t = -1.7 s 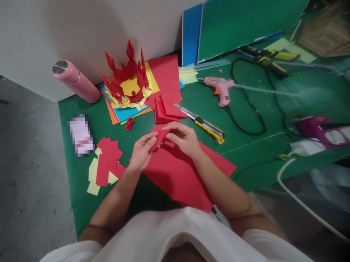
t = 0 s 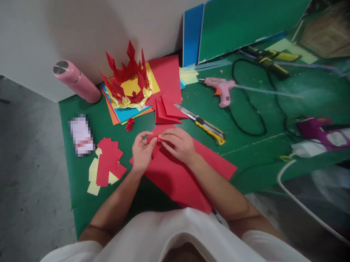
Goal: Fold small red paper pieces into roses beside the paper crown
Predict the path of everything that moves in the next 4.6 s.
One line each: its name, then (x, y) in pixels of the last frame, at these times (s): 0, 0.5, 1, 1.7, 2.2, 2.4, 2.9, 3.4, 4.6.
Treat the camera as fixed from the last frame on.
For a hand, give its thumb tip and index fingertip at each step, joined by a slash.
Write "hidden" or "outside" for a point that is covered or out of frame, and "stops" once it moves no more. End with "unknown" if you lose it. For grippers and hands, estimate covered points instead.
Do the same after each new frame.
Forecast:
right hand: (162, 141)/(157, 140) (164, 136)/(160, 135) (162, 138)/(159, 137) (160, 139)/(157, 136) (161, 139)/(152, 134) (160, 139)/(154, 135) (161, 140)/(153, 139) (163, 140)/(153, 138) (163, 138)/(162, 137)

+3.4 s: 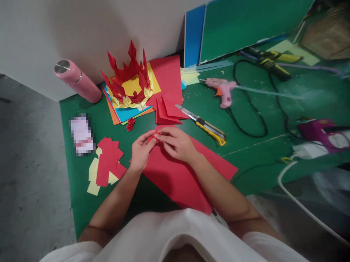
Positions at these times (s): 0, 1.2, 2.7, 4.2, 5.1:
left hand: (157, 137)/(154, 131) (160, 139)/(160, 136) (163, 140)/(161, 135) (158, 139)/(156, 135) (155, 137)/(151, 135)
right hand: (164, 141)/(154, 138) (163, 138)/(162, 138) stops

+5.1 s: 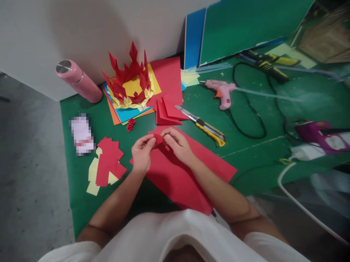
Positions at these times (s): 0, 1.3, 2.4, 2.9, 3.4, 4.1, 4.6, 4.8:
right hand: (164, 135)/(161, 138) (162, 138)/(163, 141) (159, 140)/(161, 141) (161, 137)/(162, 132) (161, 137)/(161, 133) (160, 137)/(161, 132) (162, 135)/(161, 136) (162, 135)/(161, 138)

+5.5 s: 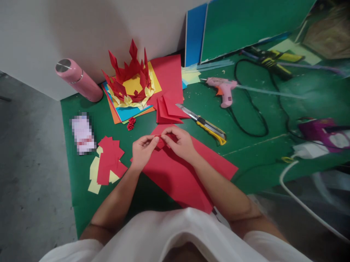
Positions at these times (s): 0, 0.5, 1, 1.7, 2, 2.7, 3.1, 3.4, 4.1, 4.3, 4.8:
small folded red paper piece: (160, 143) (155, 147) (158, 136) (155, 133) (156, 133) (154, 135) (154, 134) (155, 134) (160, 137) stops
left hand: (160, 137)/(157, 138) (154, 138)/(152, 146) (158, 137)/(150, 136) (151, 133)/(147, 129) (153, 133)/(151, 130) (158, 136)/(154, 130) (158, 138)/(155, 130) (158, 137)/(155, 131) (155, 136)/(155, 133) (158, 137)/(157, 135) (158, 137)/(159, 135)
right hand: (162, 135)/(162, 137) (158, 141)/(159, 143) (161, 135)/(163, 133) (159, 138)/(161, 136) (159, 140)/(161, 139) (159, 139)/(159, 139) (158, 138)/(159, 137) (159, 137)/(158, 137) (165, 130)/(165, 136) (161, 136)/(161, 133) (161, 136)/(163, 131)

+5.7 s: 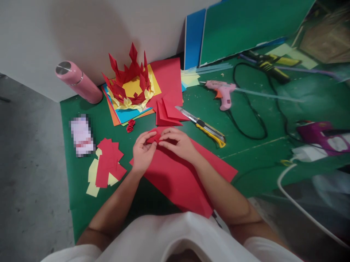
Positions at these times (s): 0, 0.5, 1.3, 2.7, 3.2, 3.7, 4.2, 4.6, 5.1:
right hand: (159, 142)/(158, 142) (159, 140)/(161, 140) (159, 140)/(165, 142) (160, 139)/(162, 137) (156, 145)/(159, 138) (155, 144)/(160, 138) (157, 144)/(160, 135) (156, 145)/(161, 134) (162, 139)/(164, 131)

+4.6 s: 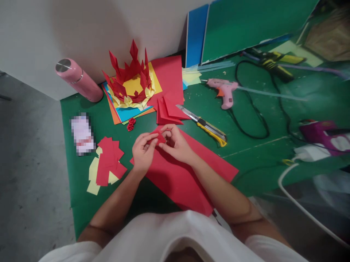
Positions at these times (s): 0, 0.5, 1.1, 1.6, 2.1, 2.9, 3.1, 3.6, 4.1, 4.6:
left hand: (158, 138)/(157, 135) (159, 139)/(158, 135) (159, 139)/(156, 133) (157, 137)/(158, 135) (166, 136)/(163, 127) (162, 134)/(163, 131) (163, 135)/(161, 131) (161, 135)/(162, 133) (161, 134)/(160, 132) (158, 133)/(156, 131)
right hand: (157, 143)/(162, 133) (162, 138)/(165, 130) (161, 140)/(162, 135) (162, 140)/(160, 134) (165, 136)/(163, 131) (165, 136)/(164, 135) (165, 133)/(165, 134) (163, 133)/(169, 136) (164, 134)/(171, 133) (165, 136)/(169, 136)

